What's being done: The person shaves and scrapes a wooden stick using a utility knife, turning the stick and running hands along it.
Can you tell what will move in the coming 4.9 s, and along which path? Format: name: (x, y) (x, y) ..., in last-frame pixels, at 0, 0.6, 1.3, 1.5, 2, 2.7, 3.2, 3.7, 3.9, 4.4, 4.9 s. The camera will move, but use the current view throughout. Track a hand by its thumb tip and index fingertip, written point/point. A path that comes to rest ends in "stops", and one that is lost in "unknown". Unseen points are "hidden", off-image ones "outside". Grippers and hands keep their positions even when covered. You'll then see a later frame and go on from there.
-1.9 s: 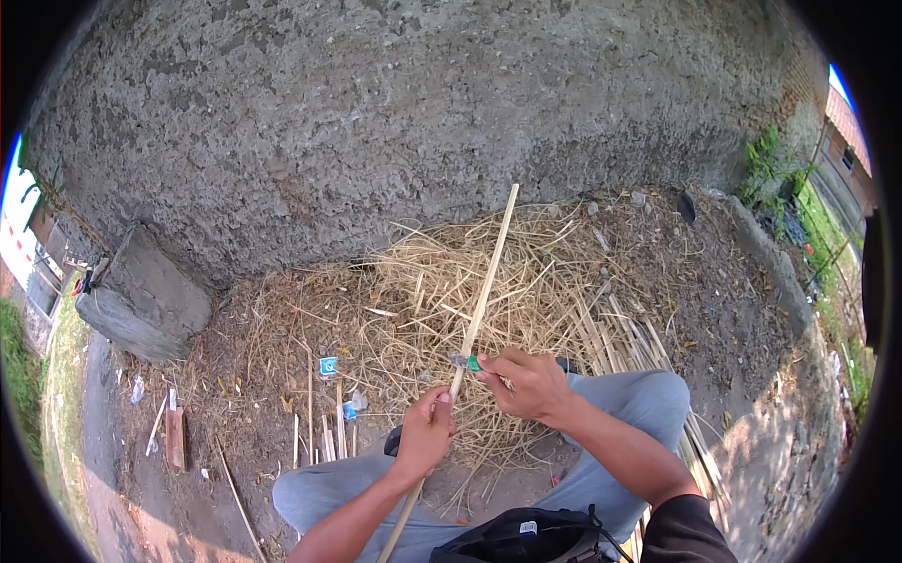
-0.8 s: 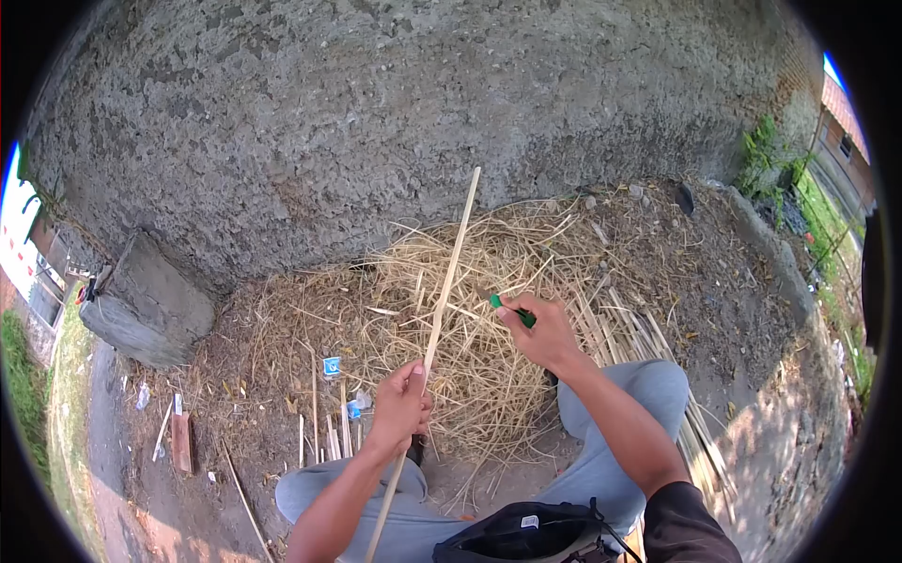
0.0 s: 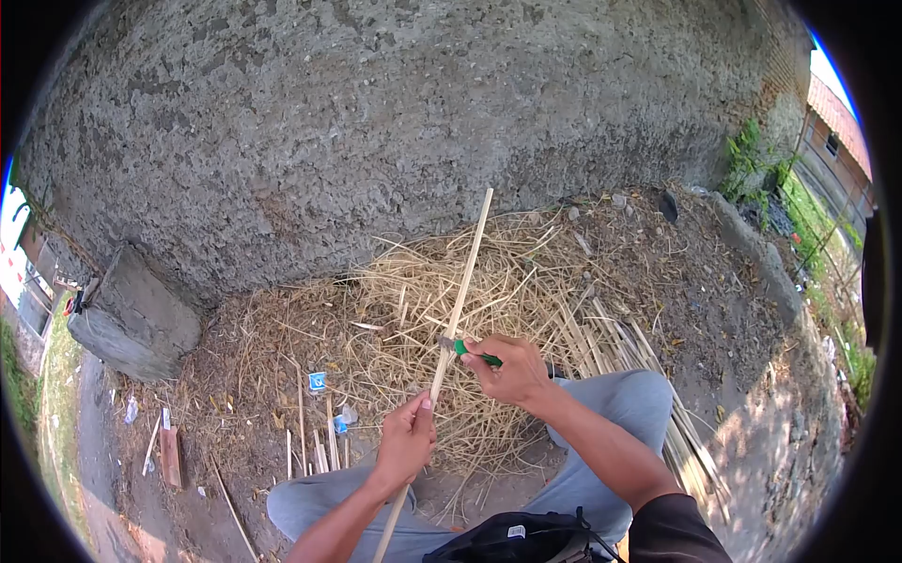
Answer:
long pale wooden stick: (440, 377) (443, 394) (442, 426) (455, 440) (401, 415) (427, 387) (433, 428) (398, 434) (423, 422) (444, 404) (438, 392)
green utility knife: (479, 355) (496, 329) (522, 300) (533, 306) (489, 358) (462, 400) (491, 329) (497, 353) (484, 371) (484, 381) (485, 390)
left hand: (427, 405)/(441, 397) (431, 431)/(434, 417) (399, 517)/(401, 504) (391, 542)/(395, 527) (375, 493)/(382, 488) (409, 462)/(417, 474) (404, 517)/(403, 515) (372, 526)/(376, 523) (392, 518)/(394, 510) (412, 500)/(408, 489) (409, 487)/(412, 481)
right hand: (469, 358)/(472, 352) (485, 330)/(488, 325) (507, 313)/(505, 308) (527, 309)/(527, 306) (476, 362)/(479, 360) (455, 407)/(459, 397) (493, 329)/(494, 328) (489, 352)/(488, 351) (473, 372)/(471, 368) (470, 388)/(471, 380) (469, 400)/(471, 389)

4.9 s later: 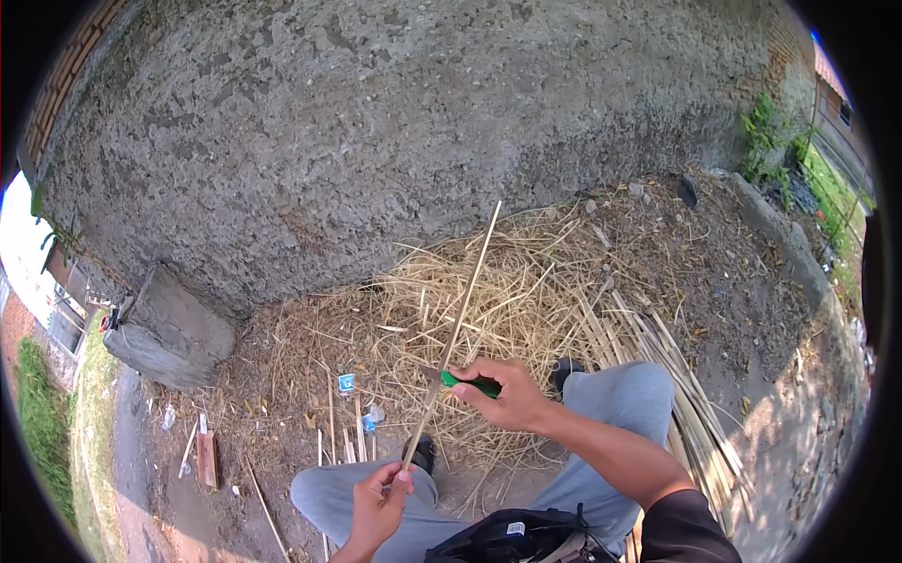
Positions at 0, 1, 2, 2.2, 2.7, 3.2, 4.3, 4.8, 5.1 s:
long pale wooden stick: (437, 386) (434, 384) (423, 400) (436, 387) (432, 394) (444, 429) (429, 404) (453, 438) (407, 432)
green utility knife: (474, 383) (461, 399) (478, 383) (471, 388) (464, 391) (519, 299) (455, 401) (512, 321) (501, 330)
left hand: (407, 472)/(412, 468) (403, 473)/(410, 474) (397, 483)/(394, 476) (413, 467)/(408, 464) (417, 474)/(412, 471) (401, 522)/(401, 520) (414, 488)/(413, 491) (404, 530)/(406, 530) (378, 522)/(381, 525)
right hand: (457, 391)/(462, 382) (452, 407)/(454, 395) (467, 386)/(469, 382) (458, 393)/(462, 390) (454, 396)/(459, 390) (507, 310)/(508, 306) (451, 408)/(455, 400) (502, 332)/(504, 331) (493, 330)/(499, 329)

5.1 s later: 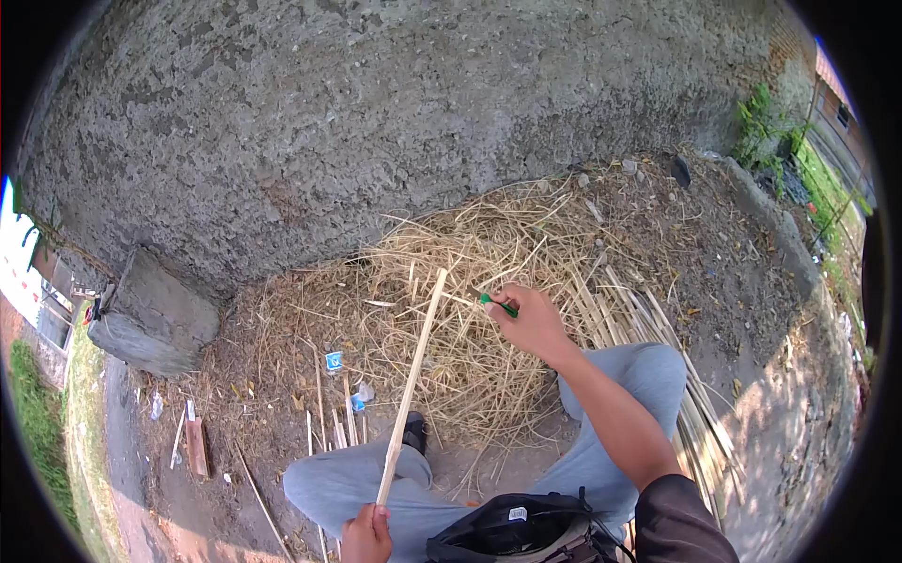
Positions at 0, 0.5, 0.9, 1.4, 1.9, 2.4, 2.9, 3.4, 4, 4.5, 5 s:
long pale wooden stick: (403, 415) (378, 405) (396, 294) (489, 172) (586, 180) (594, 193) (531, 169) (533, 175) (540, 170) (510, 181) (458, 181)
green utility knife: (502, 305) (519, 288) (511, 292) (527, 260) (548, 249) (514, 291) (497, 298) (525, 279) (534, 277) (504, 299) (487, 295)
left hand: (377, 513)/(381, 516) (344, 442)/(341, 438) (309, 316)/(304, 291) outside (441, 356)/(428, 334) (450, 362)/(432, 332) (439, 361)/(433, 343) (444, 376)/(449, 374) (466, 384)/(466, 377) (461, 362)/(458, 350) (428, 358)/(428, 360)
right hand: (494, 305)/(500, 304) (502, 313)/(510, 281) (518, 294)/(510, 280) (497, 267)/(498, 272) (523, 246)/(532, 245) (486, 287)/(505, 279) (465, 305)/(473, 297) (494, 273)/(485, 266) (493, 275)/(496, 273) (462, 306)/(475, 310) (478, 300)/(487, 279)

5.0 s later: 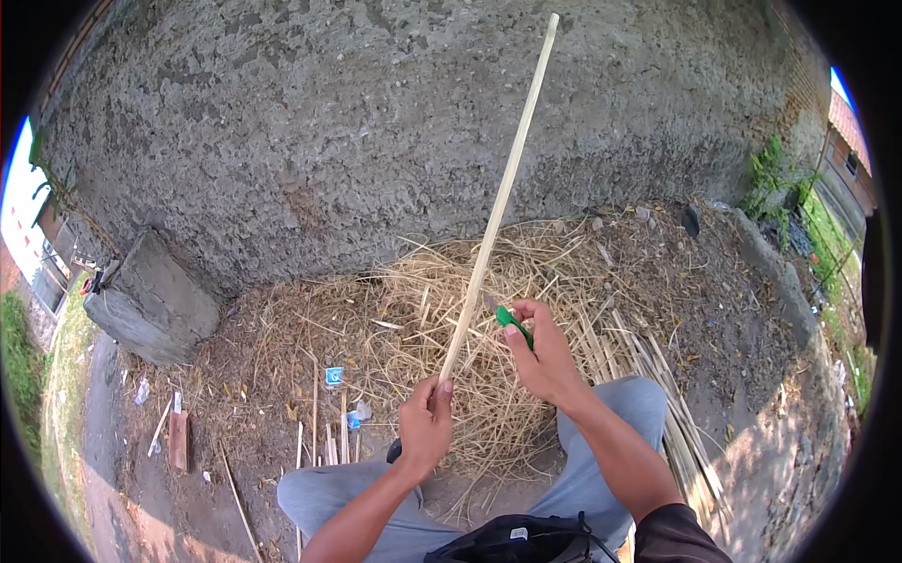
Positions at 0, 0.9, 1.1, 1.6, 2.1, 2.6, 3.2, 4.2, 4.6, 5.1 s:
long pale wooden stick: (498, 214) (554, 245) (580, 242) (573, 288) (540, 325) (540, 297) (534, 299) (590, 269) (550, 291) (580, 214)
green utility knife: (516, 327) (554, 318) (559, 315) (527, 346) (514, 362) (566, 313) (571, 311) (595, 301) (557, 313) (540, 325)
left hand: (450, 383)/(448, 385) (467, 392)/(486, 399) (466, 392)/(469, 387) (462, 367)/(453, 349) (446, 371)/(447, 372) (401, 355)/(395, 345) (403, 365)/(408, 353) (429, 369)/(402, 342) (459, 370)/(437, 339) (485, 365)/(479, 362)
right hand: (508, 330)/(517, 311) (530, 301)/(516, 302) (533, 303)/(523, 299) (495, 343)/(485, 329) (483, 355)/(472, 345) (555, 295)/(544, 287) (561, 290)/(547, 273) (579, 274)/(571, 271) (525, 309)/(518, 317) (507, 324)/(505, 327)

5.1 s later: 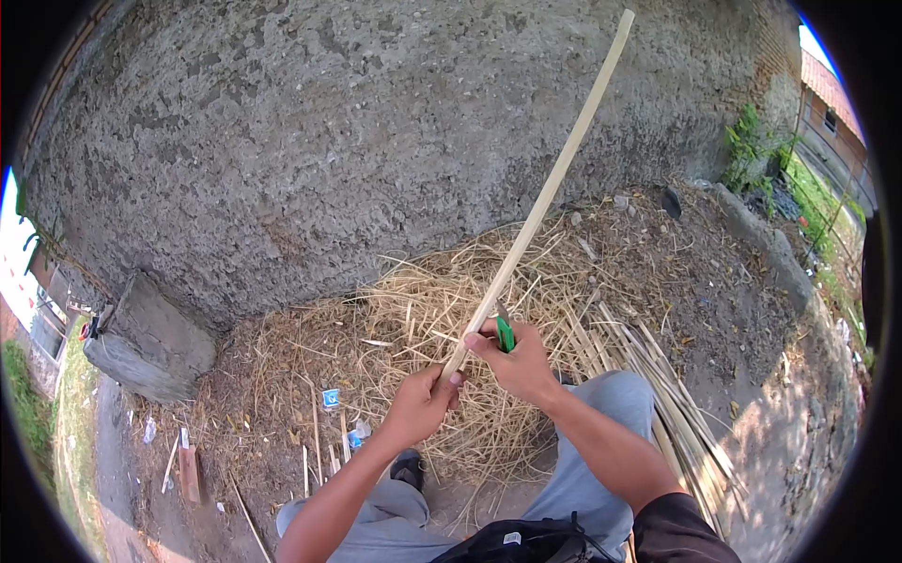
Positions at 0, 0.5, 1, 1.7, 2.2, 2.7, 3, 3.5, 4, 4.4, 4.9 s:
long pale wooden stick: (536, 218) (436, 338) (424, 356) (415, 358) (419, 350) (441, 330) (434, 335) (423, 349) (416, 352) (411, 356) (404, 377)
green utility knife: (506, 334) (478, 362) (446, 407) (438, 392) (452, 373) (479, 377) (470, 389) (460, 396) (450, 407) (439, 410) (439, 404)
left hand: (457, 378)/(453, 375) (409, 407)/(430, 415) (405, 422)/(422, 433) (405, 432)/(419, 445) (409, 440)/(421, 454) (418, 440)/(427, 458) (422, 450)/(420, 467) (427, 461)/(414, 477) (412, 471)/(408, 473) (396, 473)/(411, 486) (399, 472)/(413, 488)
right hand: (472, 337)/(472, 339) (472, 364)/(473, 349) (441, 412)/(448, 407) (438, 387)/(443, 381) (443, 380)/(448, 376) (462, 387)/(467, 376) (451, 403)/(457, 389) (442, 411)/(449, 397) (434, 421)/(432, 400) (433, 422)/(429, 403) (426, 417)/(426, 403)

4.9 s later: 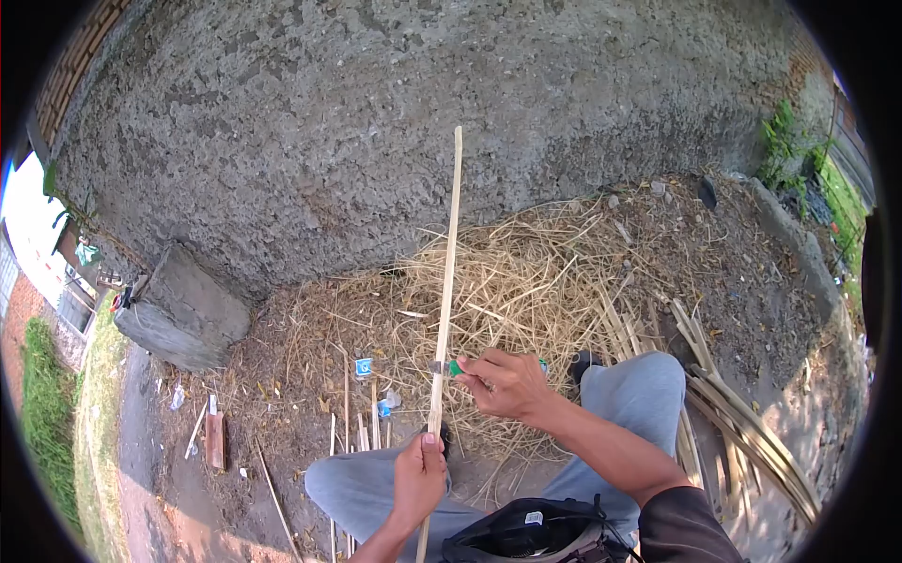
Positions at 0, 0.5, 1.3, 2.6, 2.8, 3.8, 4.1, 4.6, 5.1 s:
long pale wooden stick: (443, 341) (464, 325) (480, 315) (501, 313) (508, 326) (433, 384) (456, 361) (480, 349) (477, 340)
green utility knife: (475, 367) (494, 339) (511, 350) (546, 247) (564, 225) (595, 232) (530, 299) (502, 383) (504, 376)
left hand: (431, 434)/(442, 452) (448, 407)/(454, 424) (465, 388)/(474, 409) (495, 366)/(486, 376) (475, 427)/(469, 434) (375, 533)/(383, 541) (412, 488)/(412, 492) (461, 431)/(461, 430) (468, 415)/(472, 420)
right hand: (462, 380)/(463, 366) (486, 347)/(490, 331) (509, 349)/(514, 341) (541, 238)/(539, 242) (560, 221)/(560, 223) (589, 250)/(592, 252) (530, 313)/(539, 317) (500, 388)/(502, 380) (500, 376)/(503, 375)

